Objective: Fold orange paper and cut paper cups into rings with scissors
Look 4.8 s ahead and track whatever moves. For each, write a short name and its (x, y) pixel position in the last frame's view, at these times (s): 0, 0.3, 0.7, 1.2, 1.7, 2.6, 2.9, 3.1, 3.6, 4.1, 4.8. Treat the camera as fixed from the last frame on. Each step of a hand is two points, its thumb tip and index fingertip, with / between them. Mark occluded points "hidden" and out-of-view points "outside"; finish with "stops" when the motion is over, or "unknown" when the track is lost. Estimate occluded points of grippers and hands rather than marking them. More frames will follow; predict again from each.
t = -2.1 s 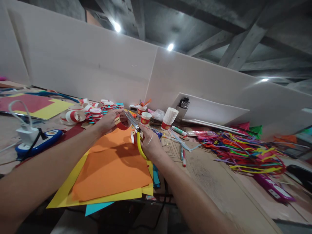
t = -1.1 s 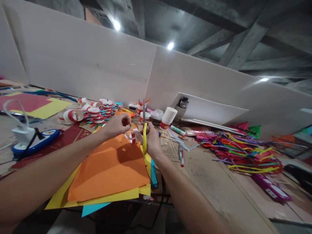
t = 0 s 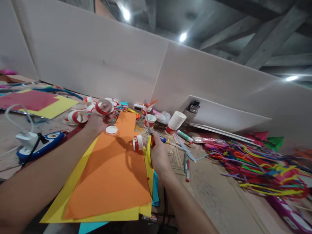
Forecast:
scissors with yellow and red handles: (149, 135) (142, 136) (132, 118) (142, 139) (143, 137) (140, 139) stops
red paper cup ring: (103, 107) (103, 107) (102, 106) (122, 121) (124, 123) (125, 125) (125, 125) (124, 124) (125, 125) (122, 124) (122, 124)
right hand: (148, 143)/(147, 132) (143, 145)/(140, 135) (132, 126)/(132, 119) (138, 142)/(138, 136) (138, 141)/(139, 139) (139, 146)/(137, 139) (138, 145)/(137, 141) (138, 145)/(137, 142) (138, 144)/(137, 140) (140, 145)/(138, 142) (140, 145)/(138, 142)

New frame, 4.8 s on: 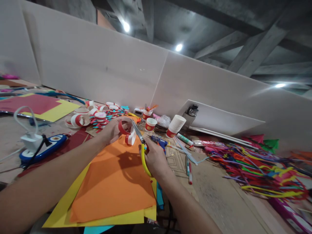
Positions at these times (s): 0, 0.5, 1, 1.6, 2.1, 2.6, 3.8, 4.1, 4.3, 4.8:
red paper cup ring: (126, 127) (127, 128) (124, 126) (124, 126) (122, 121) (124, 126) (125, 128) (123, 126) (122, 124) (123, 127)

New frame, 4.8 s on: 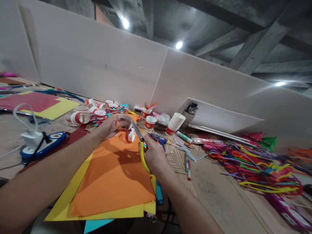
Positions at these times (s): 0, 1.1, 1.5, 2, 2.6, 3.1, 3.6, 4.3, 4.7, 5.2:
scissors with yellow and red handles: (142, 140) (142, 141) (141, 140) (142, 141) (146, 135) (152, 134) (148, 133) (141, 138) (141, 138) (156, 133)
red paper cup ring: (122, 124) (122, 122) (122, 124) (124, 124) (123, 123) (137, 138) (125, 123) (127, 126) (126, 125) (134, 135)
left hand: (133, 123)/(130, 125) (133, 120)/(130, 121) (133, 124)/(131, 125) (132, 122)/(127, 126) (133, 122)/(129, 123) (142, 135)/(140, 133) (133, 119)/(132, 121) (133, 122)/(131, 121) (133, 122)/(130, 122) (142, 132)/(137, 131)
right hand: (142, 145)/(141, 142) (142, 146)/(140, 141) (141, 146)/(140, 142) (141, 146)/(139, 142) (142, 140)/(141, 140) (140, 139)/(146, 134) (140, 137)/(141, 134) (137, 144)/(140, 135) (137, 144)/(140, 135) (144, 136)/(150, 133)

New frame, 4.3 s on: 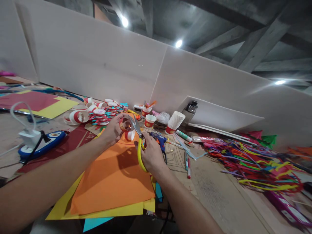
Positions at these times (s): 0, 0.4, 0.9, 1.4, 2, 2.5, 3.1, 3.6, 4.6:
scissors with yellow and red handles: (141, 136) (141, 136) (155, 131) (149, 134) (142, 136) stops
red paper cup ring: (126, 124) (125, 123) (133, 133) (132, 131) (127, 125) (126, 125) (124, 122) (126, 126) (124, 125)
left hand: (132, 121)/(131, 119) (132, 121)/(130, 120) (141, 130)/(136, 129) (140, 129)/(137, 130) (131, 119)/(129, 120) (131, 121)/(130, 120) (131, 119)/(128, 120) (133, 125)/(130, 126) (131, 125)/(130, 126)
right hand: (137, 143)/(139, 133) (137, 142)/(139, 134) (143, 134)/(149, 131) unknown

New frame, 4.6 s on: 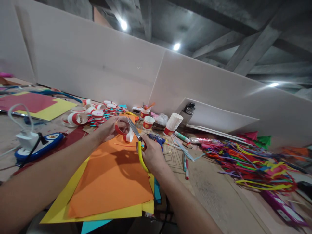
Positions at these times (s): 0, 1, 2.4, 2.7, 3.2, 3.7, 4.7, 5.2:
scissors with yellow and red handles: (140, 139) (140, 139) (141, 139) (140, 139) (140, 139) (147, 134) (132, 147) (121, 161)
red paper cup ring: (122, 127) (123, 126) (123, 126) (122, 126) (121, 125) (123, 124) (105, 115) (109, 120)
left hand: (130, 126)/(128, 127) (131, 123)/(130, 125) (130, 122)/(128, 122) (129, 123)/(128, 123) (129, 119)/(127, 121) (126, 123)/(125, 123) (112, 105)/(111, 108) (115, 109)/(113, 111)
right hand: (139, 145)/(138, 141) (140, 145)/(138, 141) (141, 146)/(139, 138) (141, 146)/(139, 140) (142, 146)/(139, 141) (140, 138)/(142, 138) (131, 157)/(133, 151) (129, 137)/(133, 133)

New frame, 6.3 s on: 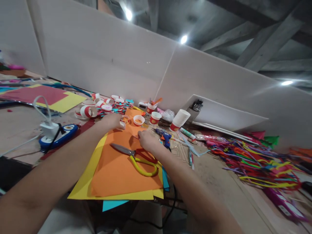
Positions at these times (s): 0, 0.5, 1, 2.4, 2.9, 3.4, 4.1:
scissors with yellow and red handles: (133, 153) (133, 153) (133, 153) (165, 121) (151, 123) stops
white paper cup bottom: (122, 124) (125, 115) (131, 113) (153, 127) (141, 110) (142, 111) (140, 109)
left hand: (123, 129)/(121, 123) (128, 117)/(128, 112) (136, 118)/(135, 108) (151, 128)/(156, 120) (140, 112)/(141, 105) (141, 114)/(143, 106) (137, 108)/(140, 105)
right hand: (141, 139)/(139, 139) (130, 172)/(127, 170) (140, 163)/(137, 152) (153, 125)/(159, 120) (147, 129)/(148, 124) (147, 131)/(148, 125) (149, 131)/(149, 125)

